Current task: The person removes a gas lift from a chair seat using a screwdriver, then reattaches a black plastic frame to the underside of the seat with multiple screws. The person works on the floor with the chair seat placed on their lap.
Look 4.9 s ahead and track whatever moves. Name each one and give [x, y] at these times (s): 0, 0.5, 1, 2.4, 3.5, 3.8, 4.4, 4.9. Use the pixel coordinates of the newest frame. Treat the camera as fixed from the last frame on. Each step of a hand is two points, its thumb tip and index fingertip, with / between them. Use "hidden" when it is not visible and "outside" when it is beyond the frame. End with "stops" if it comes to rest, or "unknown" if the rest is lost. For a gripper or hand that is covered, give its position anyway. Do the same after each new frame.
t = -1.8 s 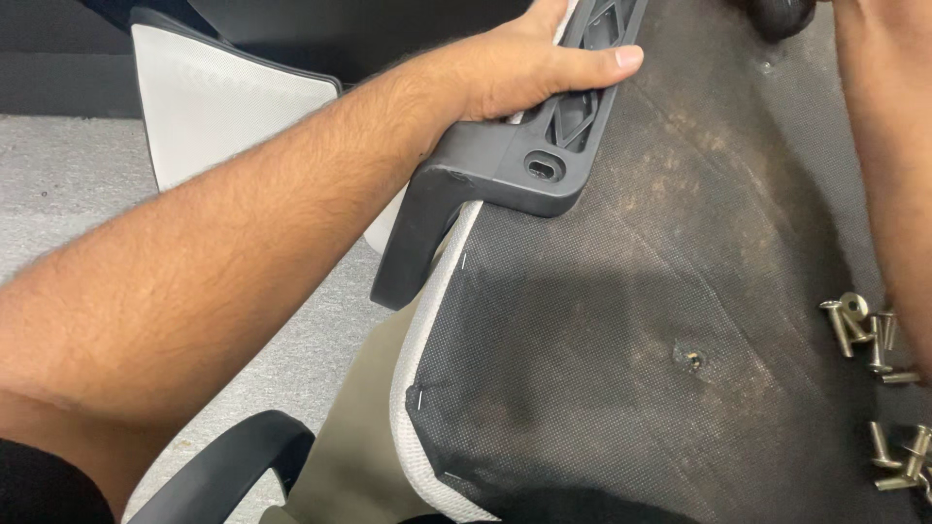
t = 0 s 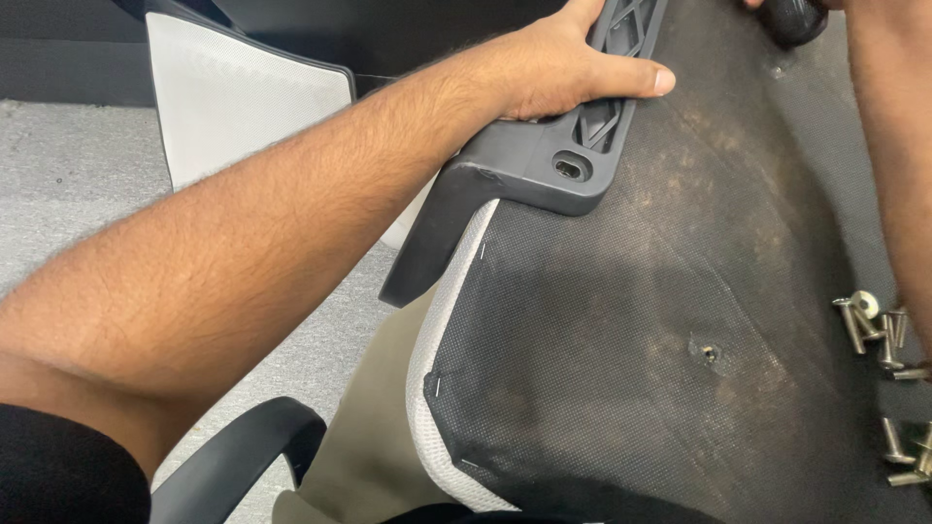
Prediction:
black-handled screwdriver: hidden hidden [771, 15] [850, 161] stops
brass-colored screw: hidden hidden hidden [882, 290] [885, 293] [881, 179] [563, 148] [562, 161]
left hand: [660, 88]/outside [641, 97]/outside [631, 104]/outside [630, 105]/outside [627, 103]/outside [628, 107]/outside [593, 119]/outside [600, 127]/outside

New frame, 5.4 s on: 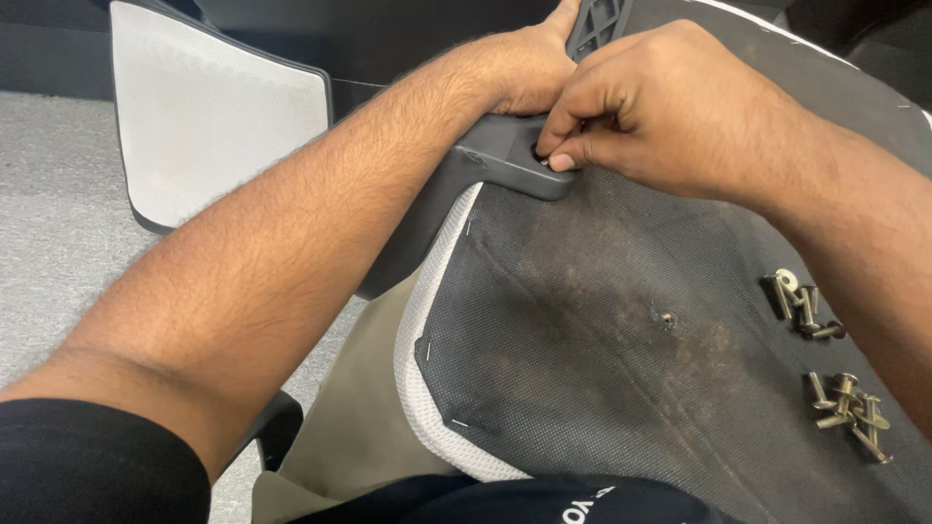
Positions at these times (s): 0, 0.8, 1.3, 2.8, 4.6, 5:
black-handled screwdriver: [822, 160] [822, 160] [822, 160] [871, 59] hidden [697, 12]
left hand: [591, 121]/outside [616, 125]/outside [617, 129]/outside [606, 130]/[580, 15] [601, 130]/[566, 28] [597, 130]/[560, 31]
right hand: [560, 154]/[558, 144] [559, 165]/[557, 151] [533, 162]/[558, 147] outside unknown

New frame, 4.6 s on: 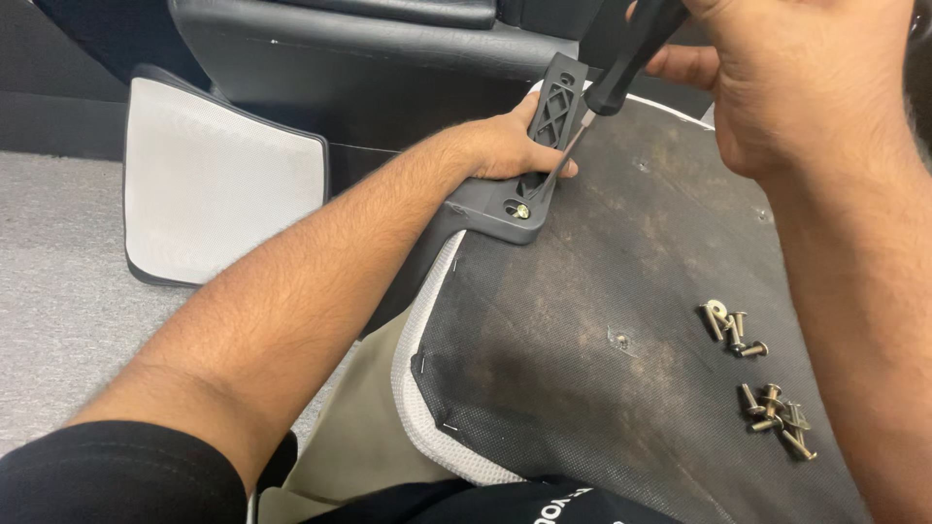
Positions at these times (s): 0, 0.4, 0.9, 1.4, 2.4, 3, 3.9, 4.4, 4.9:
black-handled screwdriver: hidden [617, 96] [619, 92] [600, 85] [604, 108] [595, 93] [578, 90] [589, 84] [594, 81]
left hand: [569, 174]/[536, 89] [565, 174]/[531, 91] [566, 175]/[531, 90] [567, 174]/[538, 90] [569, 172]/[541, 86] [574, 173]/[545, 87] [578, 176]/[550, 86] [583, 171]/[552, 85] [590, 170]/[555, 85]

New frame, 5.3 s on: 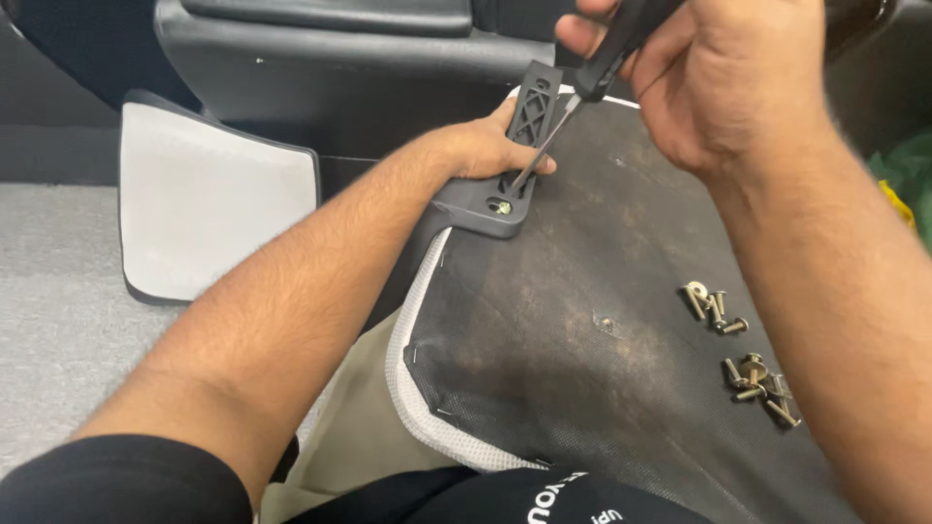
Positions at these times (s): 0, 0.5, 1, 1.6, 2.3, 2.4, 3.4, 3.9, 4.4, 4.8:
black-handled screwdriver: [597, 73] [612, 182] [656, 174] [656, 174] [656, 174] [656, 174] [656, 174] [614, 214] [582, 70] [554, 90]
left hand: [553, 175]/[529, 89] [544, 174]/[511, 90] [556, 166]/[520, 87] [536, 179]/[507, 81] [529, 182]/[503, 81] [530, 185]/[504, 80] [533, 180]/[511, 85] [546, 167]/[508, 94] [546, 175]/[510, 106] [548, 173]/[514, 109]
right hand: outside [592, 211]/[592, 176] [507, 226]/[502, 202] [494, 201]/[500, 207] [490, 206]/[490, 198] [492, 206]/[493, 197] [512, 200]/[515, 181] [625, 233]/[606, 194] [631, 4]/outside [581, 37]/outside

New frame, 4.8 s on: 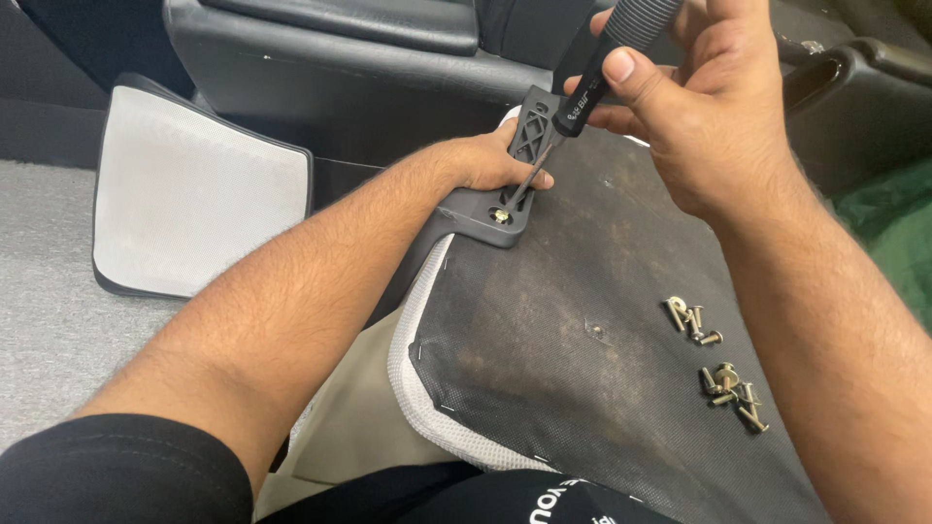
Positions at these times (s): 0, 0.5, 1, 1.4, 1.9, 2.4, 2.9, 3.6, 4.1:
black-handled screwdriver: [580, 102] [579, 92] [569, 95] [563, 97] [567, 99] [562, 101] [603, 114] [602, 111] [582, 117]
right hand: [614, 53]/outside [639, 14]/outside outside outside outside outside [695, 25]/[669, 19] [713, 20]/[669, 22] [675, 7]/[643, 6]

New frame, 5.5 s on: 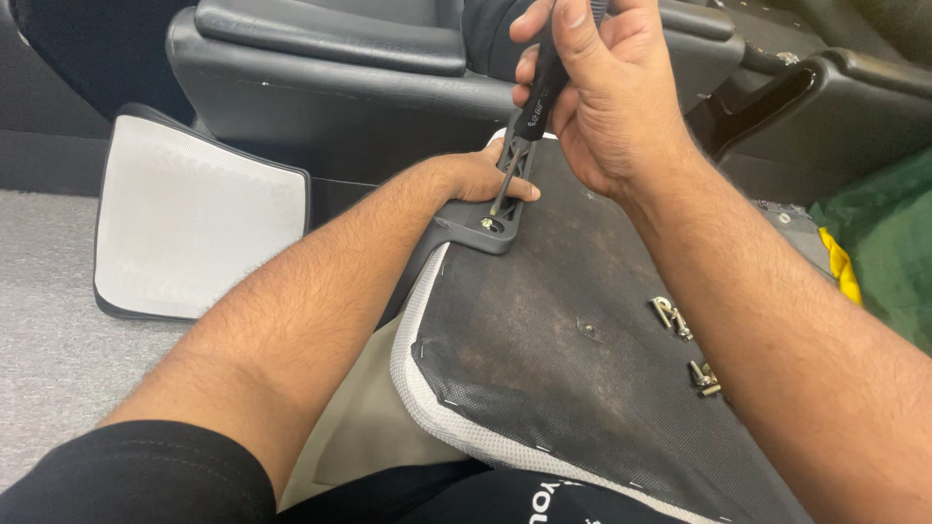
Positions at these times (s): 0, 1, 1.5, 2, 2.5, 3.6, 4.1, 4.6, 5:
black-handled screwdriver: [536, 112] [529, 111] [539, 99] [531, 107] [543, 115] [559, 121] [588, 135] [567, 133] [560, 130]
right hand: [573, 3]/outside [562, 4]/outside outside [555, 20]/outside [554, 31]/outside [631, 9]/[591, 1] [671, 28]/[641, 47] [675, 12]/[607, 37] [621, 23]/[606, 15]

